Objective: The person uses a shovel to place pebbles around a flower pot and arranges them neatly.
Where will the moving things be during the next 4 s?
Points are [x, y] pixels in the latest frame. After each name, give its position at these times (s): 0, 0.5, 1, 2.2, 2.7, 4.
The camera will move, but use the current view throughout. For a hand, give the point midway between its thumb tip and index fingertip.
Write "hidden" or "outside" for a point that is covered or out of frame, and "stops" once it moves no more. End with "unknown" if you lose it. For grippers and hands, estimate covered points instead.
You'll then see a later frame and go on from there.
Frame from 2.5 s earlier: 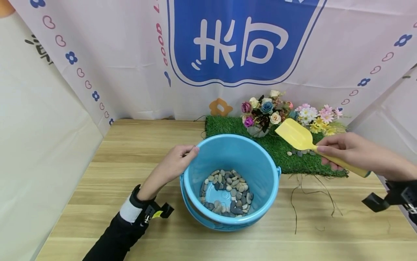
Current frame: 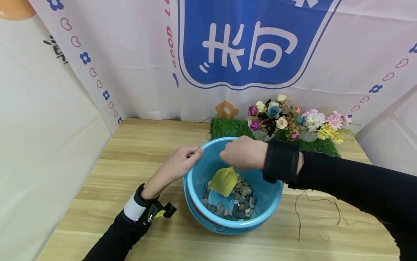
yellow toy shovel: hidden [229, 180] [229, 185] [230, 183] [233, 181] [240, 178]

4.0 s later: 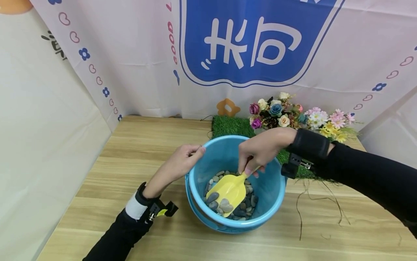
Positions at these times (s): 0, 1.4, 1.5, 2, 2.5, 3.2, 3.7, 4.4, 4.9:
yellow toy shovel: [242, 178] [258, 169] [261, 168] [272, 161] [285, 155] [308, 150] [315, 154] [317, 170] [315, 175]
scoop of gray and beige pebbles: [220, 203] [225, 184] [227, 181] [238, 165] [248, 154] [273, 141] [284, 141] [292, 153] [293, 156]
right hand: [245, 175] [262, 168] [262, 167] [272, 160] [285, 153] [310, 151] [315, 155] [315, 173] [311, 177]

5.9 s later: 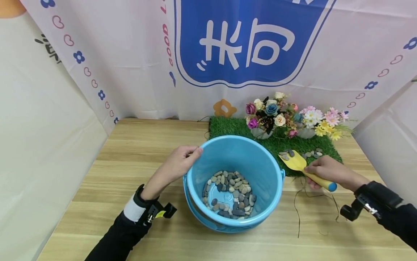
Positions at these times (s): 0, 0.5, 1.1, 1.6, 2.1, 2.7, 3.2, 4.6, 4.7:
yellow toy shovel: [306, 171] [303, 168] [301, 163] [305, 163] [316, 166] [324, 152] [296, 147] [238, 164] [238, 165]
right hand: [299, 173] [296, 168] [293, 163] [298, 165] [311, 167] [320, 151] [296, 148] [236, 165] [235, 164]

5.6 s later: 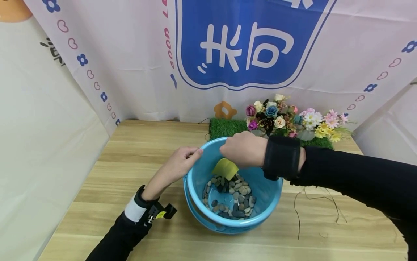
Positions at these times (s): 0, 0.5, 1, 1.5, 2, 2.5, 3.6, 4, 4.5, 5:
yellow toy shovel: [232, 162] [228, 166] [231, 173] [236, 174] [240, 175] [239, 175] [231, 189] [231, 186] [233, 184] [237, 183]
right hand: [227, 158] [222, 162] [225, 166] [233, 166] [239, 172] [237, 171] [233, 183] [233, 181] [235, 179] [242, 177]

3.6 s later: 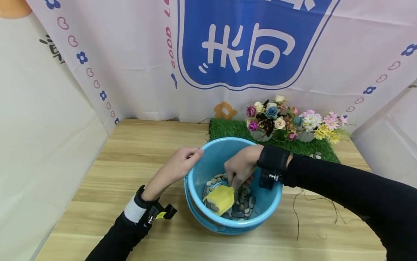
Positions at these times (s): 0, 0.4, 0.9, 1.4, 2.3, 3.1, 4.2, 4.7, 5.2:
yellow toy shovel: [231, 189] [231, 187] [234, 185] [238, 184] [245, 180] [255, 169] [280, 147] [295, 144] [304, 147]
scoop of gray and beige pebbles: [211, 204] [210, 202] [210, 201] [211, 199] [213, 195] [221, 176] [246, 143] [261, 135] [274, 138]
right hand: [233, 183] [233, 182] [236, 179] [243, 178] [249, 175] [255, 169] [280, 149] [297, 146] [304, 150]

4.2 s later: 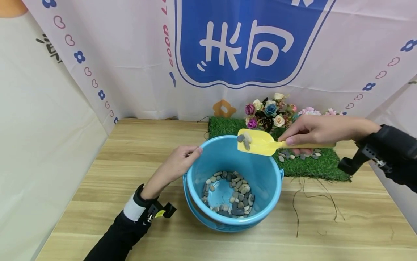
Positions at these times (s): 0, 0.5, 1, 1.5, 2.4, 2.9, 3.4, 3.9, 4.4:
yellow toy shovel: [279, 145] [294, 141] [303, 145] [303, 158] [300, 169] [296, 169] [294, 167] [294, 163] [297, 162]
scoop of gray and beige pebbles: [245, 141] [260, 133] [273, 135] [275, 148] [277, 157] stops
right hand: [278, 147] [296, 144] [303, 148] [299, 159] [298, 172] [289, 169] [285, 167] [285, 165] [289, 165]

